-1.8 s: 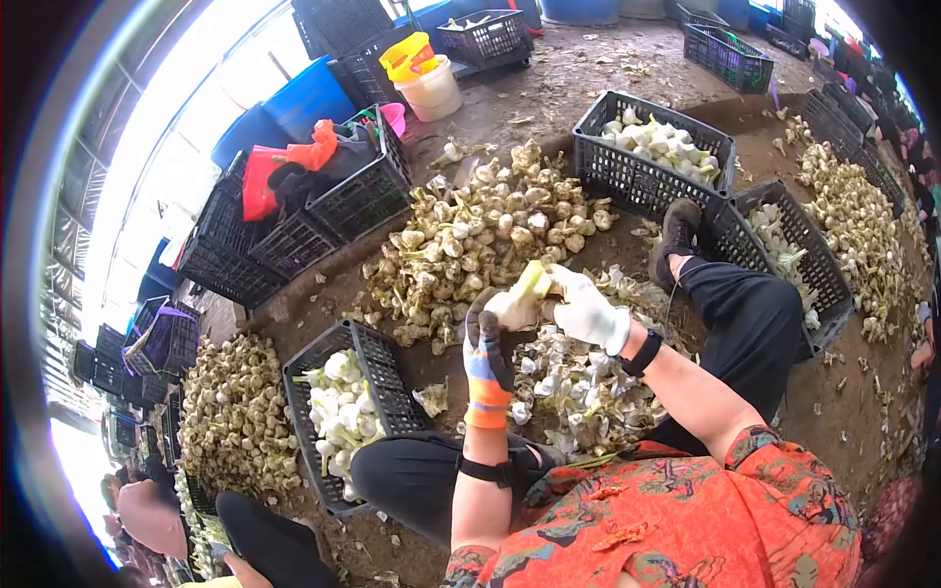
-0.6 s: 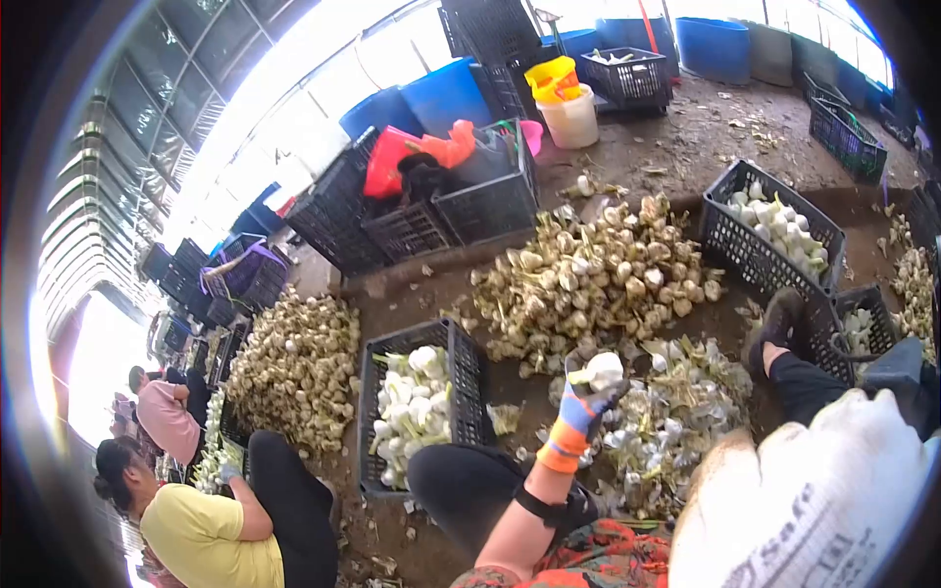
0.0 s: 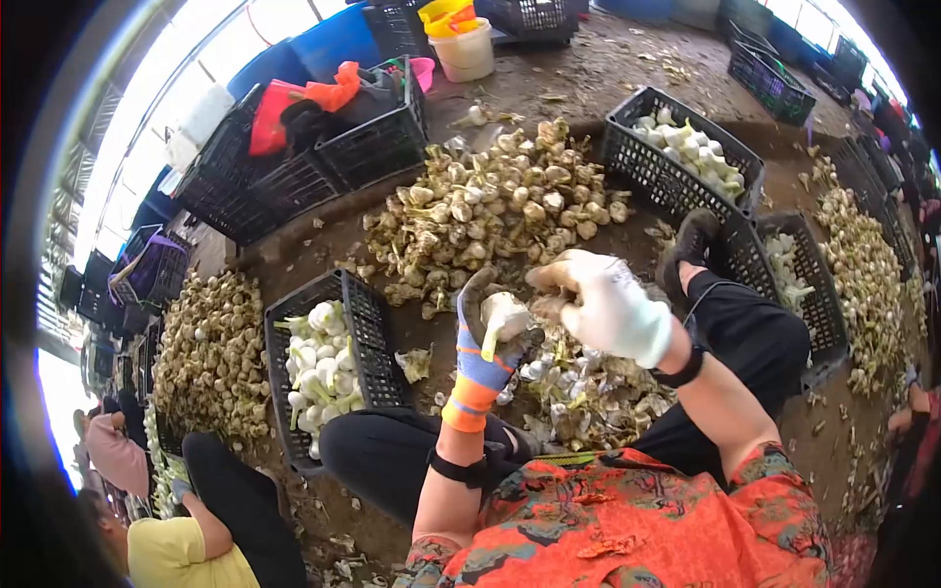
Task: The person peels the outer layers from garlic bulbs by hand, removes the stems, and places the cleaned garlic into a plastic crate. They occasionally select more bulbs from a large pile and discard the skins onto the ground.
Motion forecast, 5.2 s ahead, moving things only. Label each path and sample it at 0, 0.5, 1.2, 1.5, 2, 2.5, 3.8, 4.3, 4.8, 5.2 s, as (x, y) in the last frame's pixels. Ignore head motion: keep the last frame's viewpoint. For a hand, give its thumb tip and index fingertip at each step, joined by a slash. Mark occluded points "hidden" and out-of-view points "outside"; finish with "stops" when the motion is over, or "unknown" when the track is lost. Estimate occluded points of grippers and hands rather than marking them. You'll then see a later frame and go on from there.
garlic bulb: (504, 315) (503, 313) (398, 321) hidden hidden hidden hidden hidden hidden hidden
garlic bulb: hidden hidden hidden hidden (472, 289) (511, 303) (558, 308) (569, 300) (551, 283) (563, 297)
left hand: (530, 321)/(485, 272) (519, 326)/(487, 289) (370, 332)/(379, 315) (359, 322)/(370, 310) (483, 306)/(451, 279) (519, 324)/(491, 291) (582, 332)/(556, 269) (580, 325)/(551, 275) (566, 308)/(532, 264) (582, 322)/(550, 273)
right hand: (551, 308)/(544, 288) (528, 315)/(533, 298) (536, 309)/(538, 307) (485, 265)/(489, 263) (477, 280)/(471, 277) (526, 309)/(512, 291) (577, 320)/(560, 300) (599, 308)/(581, 288) (597, 294)/(588, 281) (590, 299)/(585, 287)

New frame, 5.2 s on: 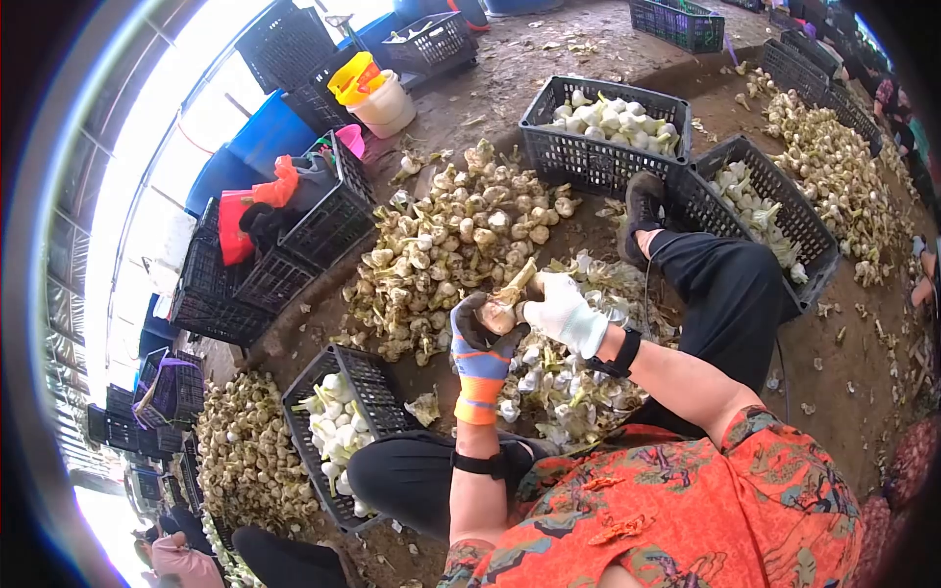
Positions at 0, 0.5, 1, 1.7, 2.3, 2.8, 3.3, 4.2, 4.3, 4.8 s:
garlic bulb: (500, 313) (496, 305) (509, 310) (499, 330) (485, 314) (479, 309) (488, 324) hidden hidden hidden
garlic bulb: hidden hidden hidden hidden hidden hidden hidden (501, 265) (482, 275) (475, 308)
left hand: (525, 329)/(481, 297) (492, 316)/(494, 301) (484, 309)/(506, 305) (534, 341)/(476, 292) (490, 326)/(461, 308) (476, 320)/(463, 310) (466, 331)/(460, 309) (401, 343)/(400, 332) (440, 325)/(423, 316) (493, 324)/(457, 300)
right hand: (523, 307)/(518, 297) (524, 307)/(509, 296) (525, 289)/(522, 276) (527, 322)/(516, 307) (515, 311)/(515, 297) (522, 296)/(521, 286) (558, 288)/(563, 282) (501, 263)/(503, 260) (489, 263)/(485, 265) (476, 298)/(473, 292)

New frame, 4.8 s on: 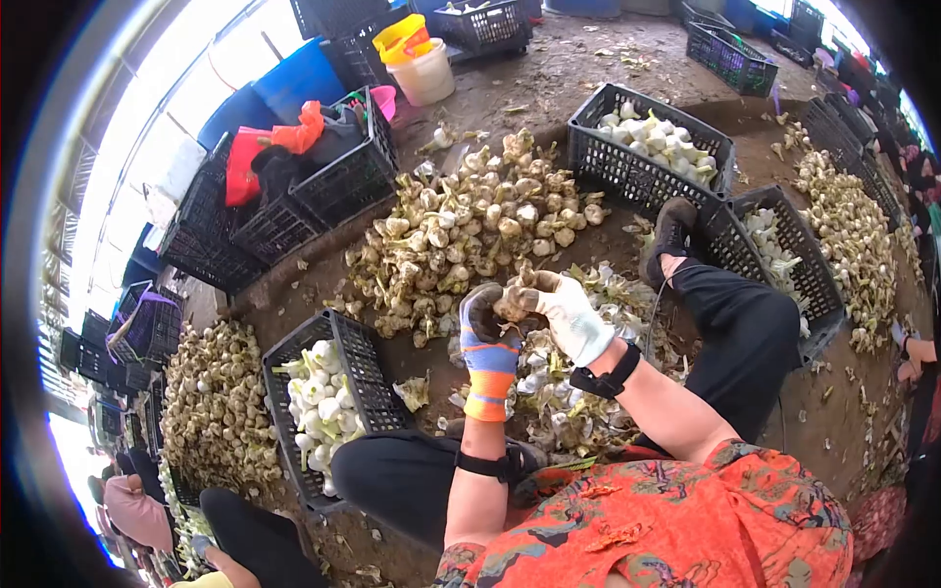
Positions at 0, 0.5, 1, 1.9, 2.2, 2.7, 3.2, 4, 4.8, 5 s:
garlic bulb: (513, 303) (519, 312) (525, 320) (552, 311) (574, 326) (624, 256) hidden hidden hidden hidden
garlic bulb: hidden hidden hidden hidden hidden hidden (501, 292) (513, 315) (520, 313) (520, 307)
left hand: (526, 323)/(493, 291) (525, 327)/(496, 294) (537, 326)/(517, 294) (559, 322)/(538, 289) (576, 348)/(557, 308) (548, 379)/(538, 357) (494, 320)/(471, 299) (531, 330)/(499, 297) (513, 322)/(500, 297) (522, 320)/(504, 292)
right hand: (521, 293)/(515, 285) (547, 315)/(527, 294) (550, 320)/(537, 307) (595, 305)/(584, 280) (589, 330)/(577, 311) (629, 247)/(624, 234) (512, 290)/(501, 285) (523, 314)/(512, 303) (549, 308)/(532, 295) (557, 310)/(536, 295)

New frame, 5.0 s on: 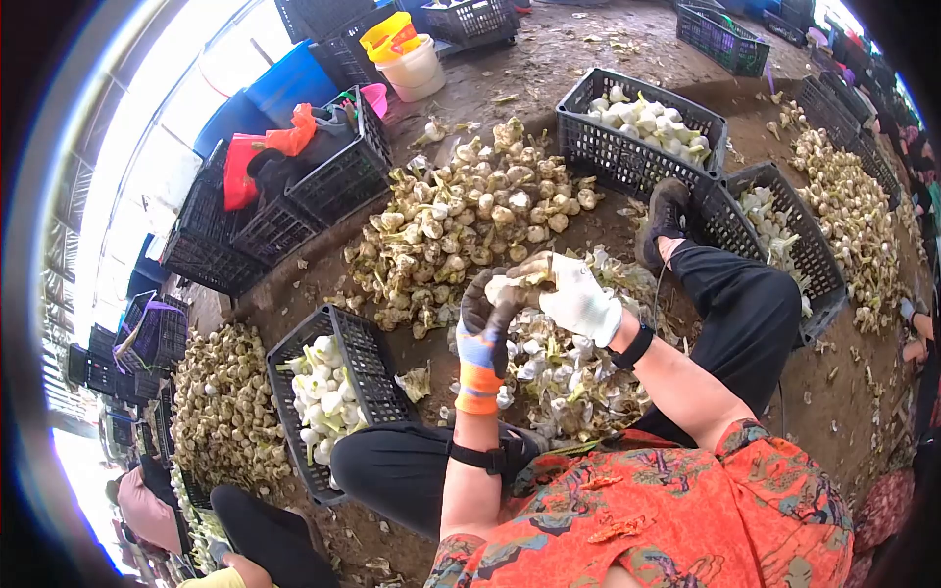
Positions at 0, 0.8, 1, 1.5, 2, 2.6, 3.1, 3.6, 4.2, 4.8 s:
garlic bulb: (506, 291) (502, 316) (508, 318) (482, 306) (419, 326) hidden hidden hidden hidden hidden
garlic bulb: hidden hidden hidden hidden hidden (452, 291) (475, 307) (488, 316) (509, 310) (519, 328)
left hand: (508, 304)/(490, 277) (530, 325)/(499, 284) (531, 325)/(503, 280) (482, 312)/(468, 297) (392, 337)/(393, 320) (462, 301)/(442, 283) (487, 322)/(459, 298) (488, 331)/(477, 299) (515, 327)/(503, 289) (535, 340)/(504, 286)
right hand: (544, 292)/(521, 279) (543, 305)/(536, 287) (530, 313)/(528, 305) (513, 308)/(513, 297) (529, 293)/(534, 288) (467, 272)/(459, 271) (486, 304)/(474, 292) (517, 309)/(500, 294) (536, 289)/(525, 284) (534, 328)/(531, 317)

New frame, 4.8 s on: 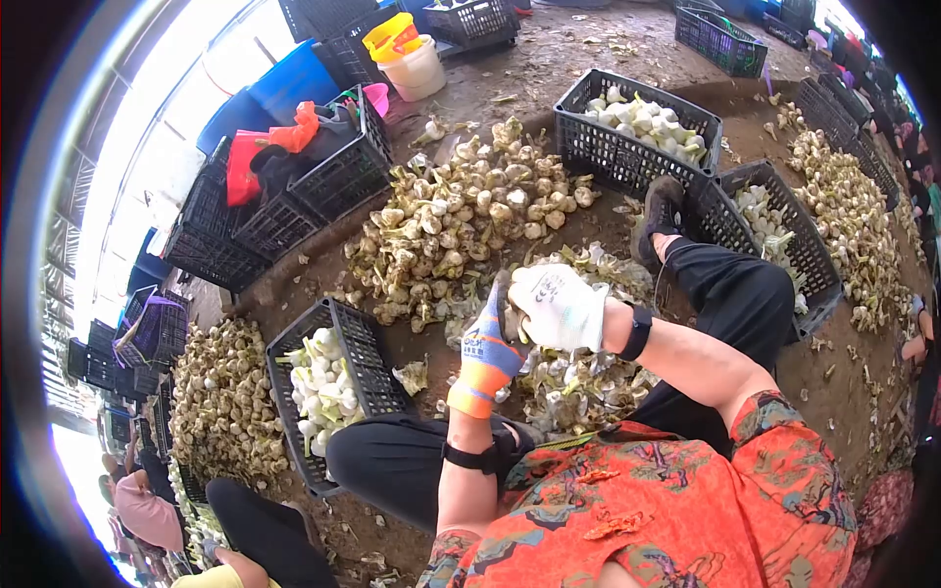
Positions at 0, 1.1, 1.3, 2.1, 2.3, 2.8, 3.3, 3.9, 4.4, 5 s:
garlic bulb: hidden hidden (443, 262) (458, 293) (468, 298) (475, 297) (480, 288) (502, 279) (555, 271) (600, 269)
left hand: (529, 327)/(498, 275) (316, 359)/(335, 327) (360, 334)/(372, 323) (484, 310)/(442, 281) (496, 316)/(455, 286) (498, 315)/(462, 287) (502, 306)/(469, 281) (495, 290)/(476, 270) (511, 265)/(555, 268) (610, 285)/(587, 249)
right hand: (527, 315)/(525, 304) (483, 264)/(482, 256) (451, 262)/(444, 256) (466, 290)/(457, 281) (483, 297)/(472, 286) (493, 301)/(480, 284) (500, 288)/(489, 270) (520, 280)/(502, 274) (581, 273)/(572, 252) (629, 282)/(619, 262)

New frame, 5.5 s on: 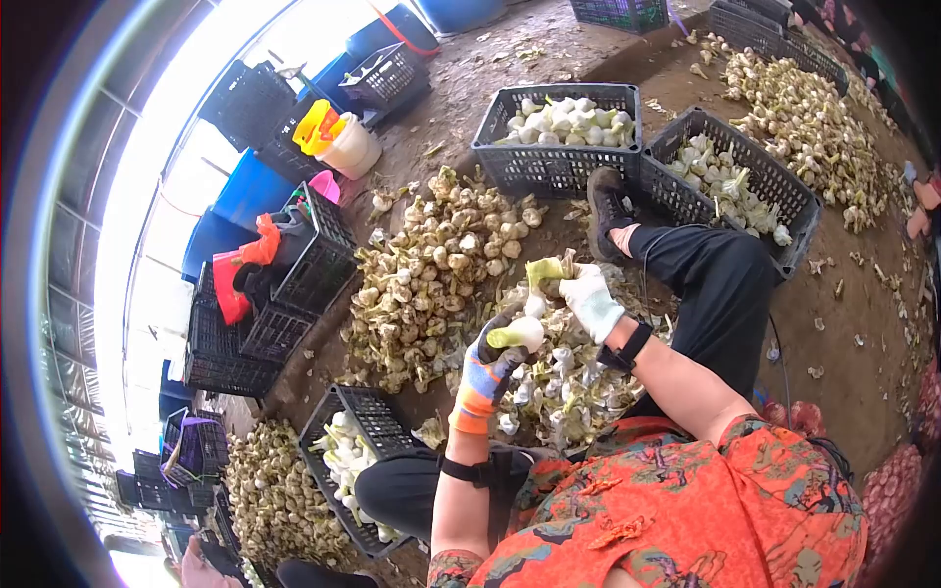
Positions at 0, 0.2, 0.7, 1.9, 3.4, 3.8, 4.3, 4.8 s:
garlic bulb: (522, 334) (476, 334) (470, 337) (462, 348) (435, 392) (343, 458) hidden hidden
pile of garlic skins: (566, 375) (566, 375) (566, 375) (566, 375) (566, 375) (547, 364) (589, 377) (574, 376)
left hand: (525, 351)/(511, 310) (480, 335)/(471, 318) (477, 343)/(457, 330) (464, 352)/(453, 341) (445, 394)/(422, 375) (342, 468)/(341, 446) (425, 389)/(430, 382) (461, 358)/(439, 363)
right hand: (557, 284)/(544, 269) (533, 301)/(523, 283) (500, 330)/(500, 313) (483, 347)/(480, 333) (438, 385)/(445, 374) (484, 353)/(480, 340) (579, 364)/(568, 360) (567, 280)/(570, 260)

